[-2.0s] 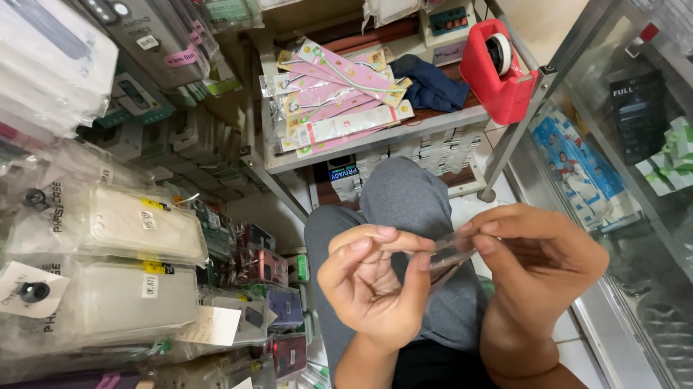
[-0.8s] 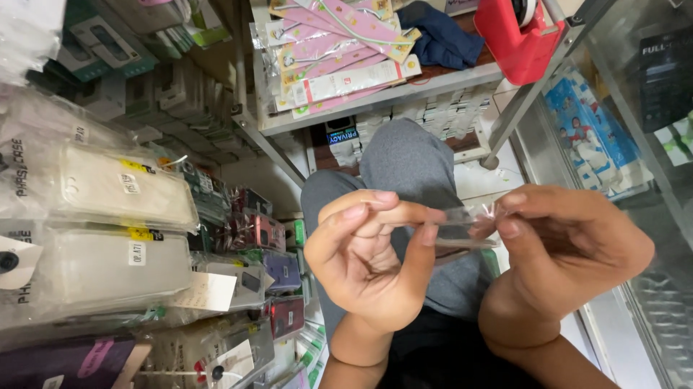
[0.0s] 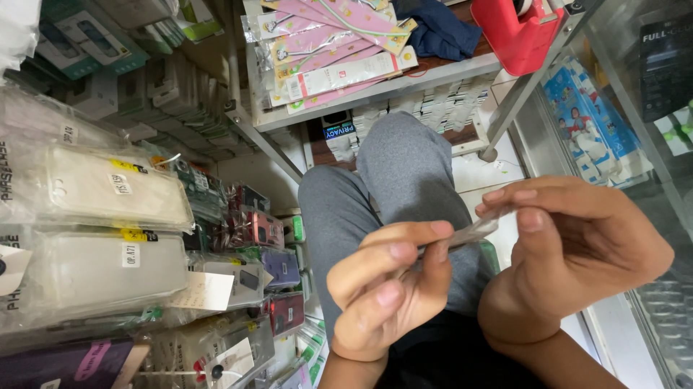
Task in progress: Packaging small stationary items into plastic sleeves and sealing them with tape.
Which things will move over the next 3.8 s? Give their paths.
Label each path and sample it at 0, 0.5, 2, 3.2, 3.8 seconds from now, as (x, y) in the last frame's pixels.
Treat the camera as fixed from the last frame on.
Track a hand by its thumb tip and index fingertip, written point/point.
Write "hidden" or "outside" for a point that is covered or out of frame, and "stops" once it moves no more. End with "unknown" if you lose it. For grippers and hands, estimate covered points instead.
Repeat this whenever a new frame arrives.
long white and pink stationery packet in a clear plastic sleeve: (460, 238) (471, 243) (452, 261) stops
left hand: (447, 245)/(391, 278) (451, 241)/(389, 278) (488, 248)/(413, 193) (484, 247)/(410, 229) (480, 253)/(392, 201)
right hand: (531, 193)/(522, 202) (542, 216)/(533, 214) (500, 231)/(522, 216) (512, 218)/(538, 204) (505, 251)/(514, 221)

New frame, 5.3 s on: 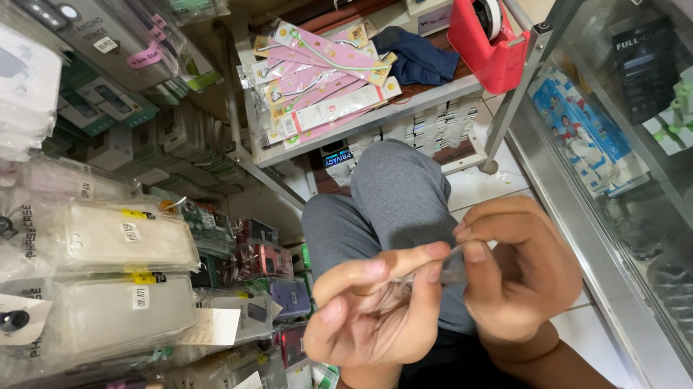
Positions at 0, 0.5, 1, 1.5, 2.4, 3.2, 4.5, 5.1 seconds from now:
long white and pink stationery packet in a clear plastic sleeve: (439, 272) (425, 258) (424, 264) (428, 252) (433, 272) (427, 271) (426, 285) (424, 283)
left hand: (431, 271)/(330, 304) (421, 253)/(319, 260) (446, 250)/(351, 249) (435, 247)/(334, 226) (428, 250)/(339, 227) (411, 255)/(325, 231) (411, 263)/(323, 243) (410, 259)/(324, 247)
right hand: (468, 231)/(473, 227) (504, 217)/(478, 189) (458, 227)/(465, 231) (463, 220)/(472, 218) (451, 256)/(451, 228) (434, 258)/(447, 227) (433, 290)/(434, 247) (431, 277)/(433, 239)

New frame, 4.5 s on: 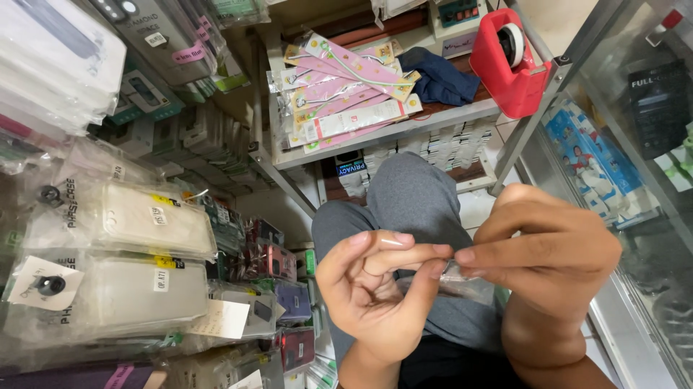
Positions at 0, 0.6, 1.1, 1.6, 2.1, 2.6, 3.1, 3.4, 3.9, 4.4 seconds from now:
long white and pink stationery packet in a clear plastic sleeve: (455, 281) (452, 279) (454, 276) (451, 277) (451, 271) (450, 279) (438, 273) (437, 273) (428, 269) (438, 266)
left hand: (436, 263)/(359, 234) (436, 259)/(361, 237) (432, 258)/(360, 233) (435, 260)/(363, 227) (431, 256)/(362, 222) (433, 252)/(365, 214) (432, 250)/(367, 220) (429, 251)/(367, 217) (446, 253)/(378, 206) (441, 247)/(376, 199)
right hand: (462, 285)/(467, 245) (459, 274)/(464, 239) (448, 260)/(465, 229) (447, 260)/(459, 228) (453, 245)/(444, 199) (449, 270)/(457, 249) (439, 266)/(446, 238) (439, 264)/(446, 236) (445, 254)/(451, 232) (477, 254)/(468, 253)

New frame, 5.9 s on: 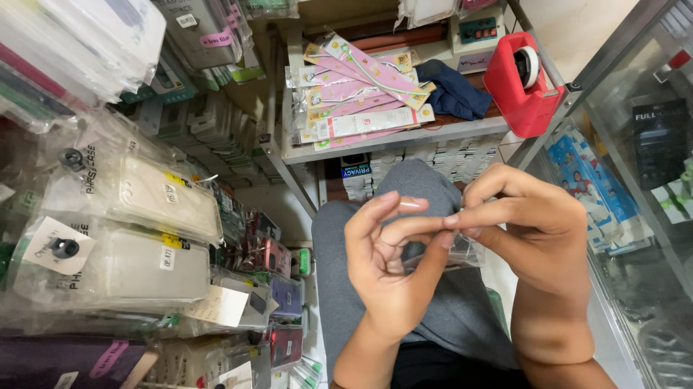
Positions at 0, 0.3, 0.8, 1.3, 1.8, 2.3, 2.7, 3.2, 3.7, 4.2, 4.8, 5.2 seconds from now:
long white and pink stationery packet in a clear plastic sleeve: (455, 252) (456, 259) (465, 262) (465, 262) (456, 260) (448, 243) (450, 229) (458, 167) (452, 159) (431, 197) (435, 200) (446, 201)
left hand: (447, 238)/(387, 192) (445, 242)/(385, 192) (447, 250)/(399, 194) (445, 248)/(392, 196) (442, 244)/(388, 190) (428, 234)/(379, 208) (436, 216)/(396, 187) (488, 103)/(463, 42) (478, 233)/(473, 218) (428, 282)/(426, 261) (425, 272)/(416, 243) (431, 263)/(421, 235)
right hand: (459, 237)/(456, 217) (472, 239)/(462, 216) (478, 248)/(481, 229) (485, 254)/(484, 240) (466, 250)/(466, 219) (468, 233)/(475, 228) (476, 214)/(486, 207) (513, 123)/(520, 106) (507, 194)/(521, 191) (446, 284)/(447, 276) (449, 275)/(449, 271) (451, 269)/(451, 266)

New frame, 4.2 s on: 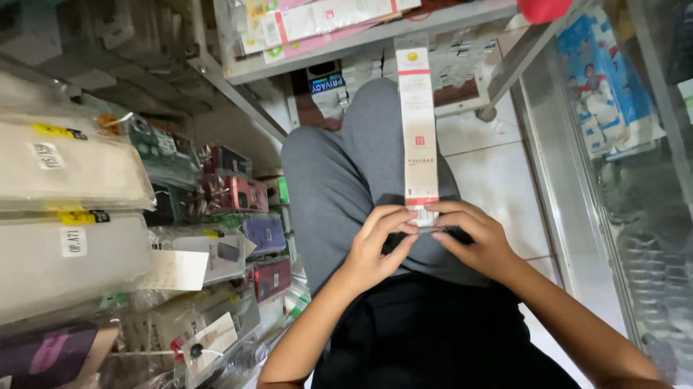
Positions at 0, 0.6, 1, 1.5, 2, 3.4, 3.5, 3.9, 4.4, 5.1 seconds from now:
long white and pink stationery packet in a clear plastic sleeve: (418, 130) (422, 133) (434, 133) (427, 124) (427, 121) (427, 118) (426, 121) (434, 123) (494, 92) (404, 114)
left hand: (414, 236)/(412, 214) (410, 222)/(400, 191) (418, 211)/(405, 180) (423, 195)/(412, 167) (426, 191)/(414, 163) (423, 180)/(413, 159) (421, 182)/(412, 160) (410, 193)/(384, 162) (334, 234)/(387, 162) (415, 228)/(413, 193)
right hand: (435, 233)/(437, 225) (438, 223)/(438, 219) (441, 215)/(441, 211) (445, 200)/(444, 196) (448, 191)/(458, 183) (444, 181)/(453, 157) (445, 181)/(452, 156) (446, 193)/(457, 158) (512, 189)/(545, 154) (432, 224)/(447, 199)

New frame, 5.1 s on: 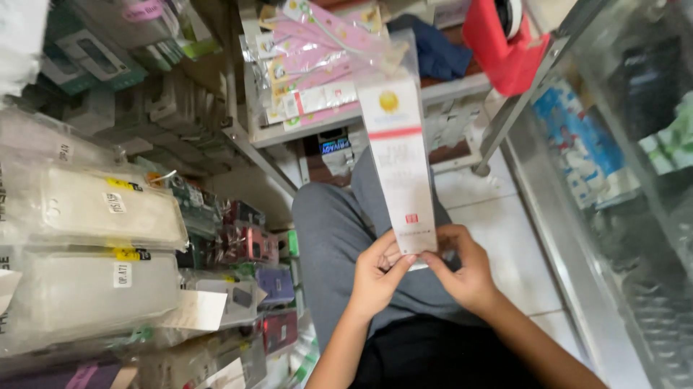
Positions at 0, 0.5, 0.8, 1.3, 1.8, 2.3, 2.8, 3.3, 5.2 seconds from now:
long white and pink stationery packet in a clear plastic sleeve: (401, 162) (376, 147) (353, 71) (320, 94) (321, 106) (325, 90) (335, 92) stops
left hand: (412, 256)/(409, 226) (375, 229)/(365, 196) (249, 264)/(296, 198) (205, 219)/(251, 146) (220, 175)/(257, 112) (287, 170)/(303, 141) (296, 171)/(306, 151) (317, 167)/(323, 164) (340, 153)/(345, 150)
right hand: (427, 253)/(439, 231) (413, 218)/(414, 217) (402, 117)/(404, 112) (355, 63)/(355, 59) (360, 97)/(353, 88) (366, 66)/(357, 55) outside (444, 105)/(443, 98) unknown

